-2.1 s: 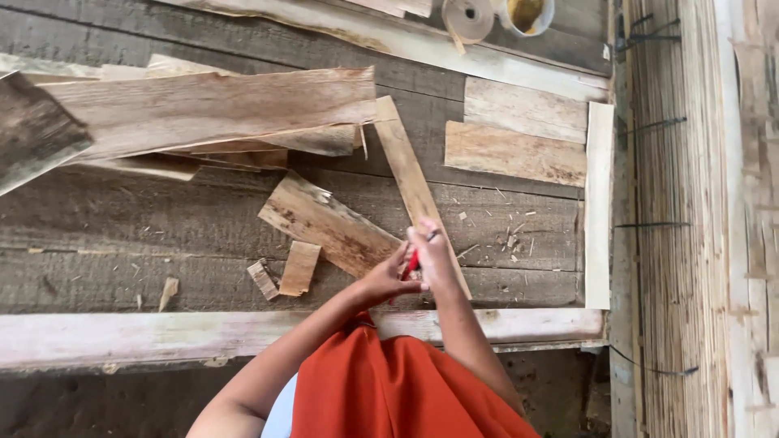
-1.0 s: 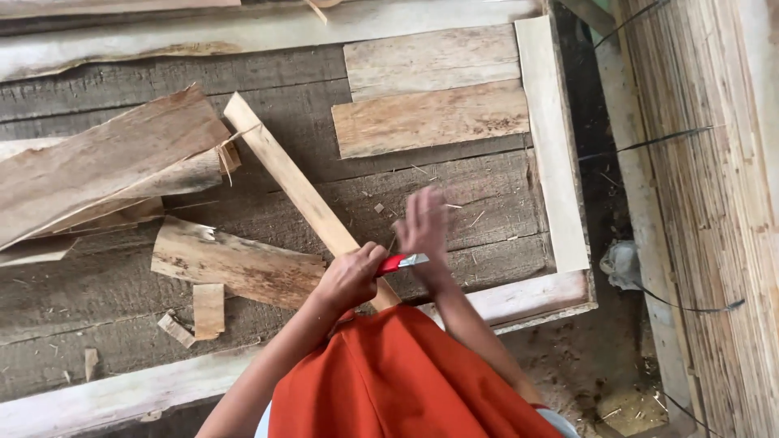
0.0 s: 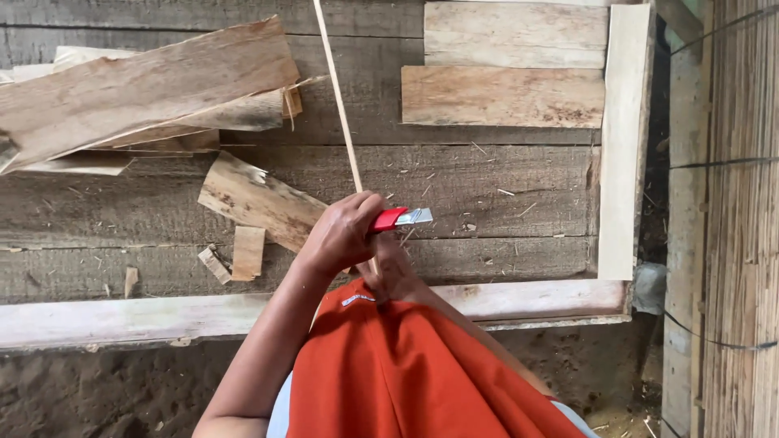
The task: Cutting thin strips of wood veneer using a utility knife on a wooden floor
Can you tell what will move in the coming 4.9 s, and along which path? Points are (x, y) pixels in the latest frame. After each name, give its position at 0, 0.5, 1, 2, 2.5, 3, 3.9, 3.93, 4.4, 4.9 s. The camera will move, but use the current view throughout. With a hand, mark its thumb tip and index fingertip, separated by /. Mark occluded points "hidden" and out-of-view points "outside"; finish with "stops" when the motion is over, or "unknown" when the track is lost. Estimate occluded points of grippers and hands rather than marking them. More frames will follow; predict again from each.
red utility knife: (396, 219) (386, 241) (383, 267) (388, 282) (300, 244) (312, 226) (236, 220) (234, 218) (252, 191) (208, 200)
narrow straight wooden slat: (342, 116) (342, 137) (318, 153) (342, 152) (319, 216) stops
veneer piece with jagged end and one dark side: (6, 150) (6, 150) (6, 150) (6, 150) (6, 150) (6, 150) (84, 179) (83, 177) (76, 157) (25, 155)
brown speckled veneer piece: (268, 206) (268, 206) (268, 206) (268, 206) (268, 206) (258, 234) (190, 266) stops
long veneer sheet with a knot: (128, 95) (128, 95) (128, 95) (128, 95) (128, 95) (128, 95) (128, 95) (128, 95) (65, 159) outside
small tan rectangular veneer offcut: (248, 252) (248, 252) (248, 252) (248, 252) (248, 252) (283, 270) (307, 273) (308, 273) (321, 274) (321, 274)
left hand: (372, 230)/(374, 216) (362, 239)/(362, 232) (351, 259)/(355, 254) (353, 277)/(365, 262) (321, 267)/(320, 229) (283, 264)/(270, 247) (110, 182)/(120, 184) (110, 179)/(120, 179) (108, 150)/(117, 151) (45, 176)/(70, 190)
right hand: (360, 245)/(361, 223) (362, 230)/(360, 226) (372, 224)/(386, 197) (385, 201)/(369, 187) (270, 250)/(285, 235) (295, 245)/(314, 218) (217, 192)/(227, 179) (217, 188)/(225, 177) (238, 160)/(255, 159) (187, 173)/(204, 158)

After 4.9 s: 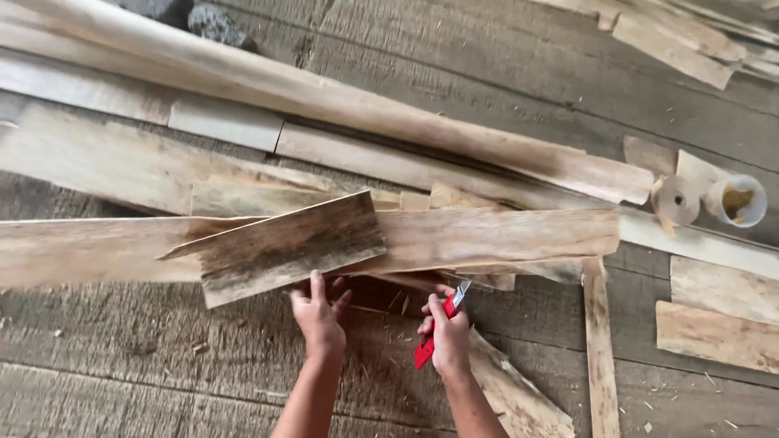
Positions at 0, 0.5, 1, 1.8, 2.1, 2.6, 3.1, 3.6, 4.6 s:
red utility knife: (438, 326) (450, 345) (484, 373) (522, 356) (514, 376) (470, 368) (457, 364) (470, 378) (576, 380)
veneer piece with jagged end and one dark side: (290, 249) (339, 315) (431, 319) (408, 397) (413, 377) (406, 400) (403, 406) (411, 403) (459, 392)
long veneer sheet with a knot: (250, 246) (295, 242) stops
left hand: (314, 273)/(315, 288) (351, 308)/(356, 297) (416, 349)/(408, 316) (363, 364)/(385, 338) (415, 362)/(420, 323) (450, 384)/(449, 341) (456, 388)/(452, 349) (451, 393)/(453, 347) (536, 406)/(540, 400)
right hand: (433, 299)/(438, 288) (452, 304)/(429, 305) (463, 358)/(468, 350) (508, 355)/(523, 348) (495, 382)/(510, 373) (470, 375)/(474, 373) (456, 377)/(468, 363) (471, 389)/(476, 382) (560, 387)/(583, 379)

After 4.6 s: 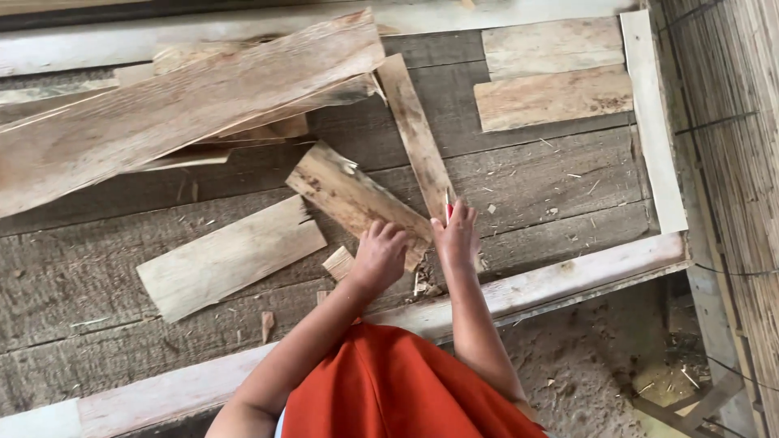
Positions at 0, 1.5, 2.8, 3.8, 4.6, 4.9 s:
red utility knife: (449, 209) (364, 297) (369, 304) (361, 247) (358, 267) (337, 235)
narrow straight wooden slat: (428, 164) (299, 280) (295, 280) (295, 279) (283, 268) (287, 269)
left hand: (403, 248)/(405, 241) (316, 247)/(293, 222) (335, 259)/(315, 227) (333, 261)/(317, 227) (330, 264)/(311, 227) (327, 263)/(311, 228)
right hand: (435, 221)/(457, 205) (350, 312)/(354, 275) (359, 322)/(360, 285) (347, 240)/(355, 240) (345, 251)/(351, 254) (331, 241)/(341, 236)

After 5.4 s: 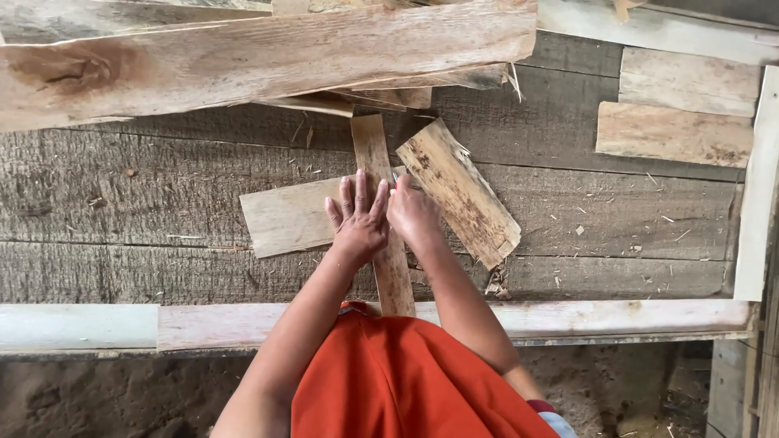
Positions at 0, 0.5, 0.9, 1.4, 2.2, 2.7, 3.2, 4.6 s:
red utility knife: (396, 183) (403, 211) (404, 230) (418, 257) (409, 237) (411, 248) hidden (407, 204)
right hand: (393, 194)/(401, 191) (399, 223)/(409, 213) (403, 242)/(412, 233) (406, 242)/(416, 240) (398, 225)/(407, 219) (412, 258)/(417, 249) (397, 189)/(405, 185) (402, 217)/(410, 211)

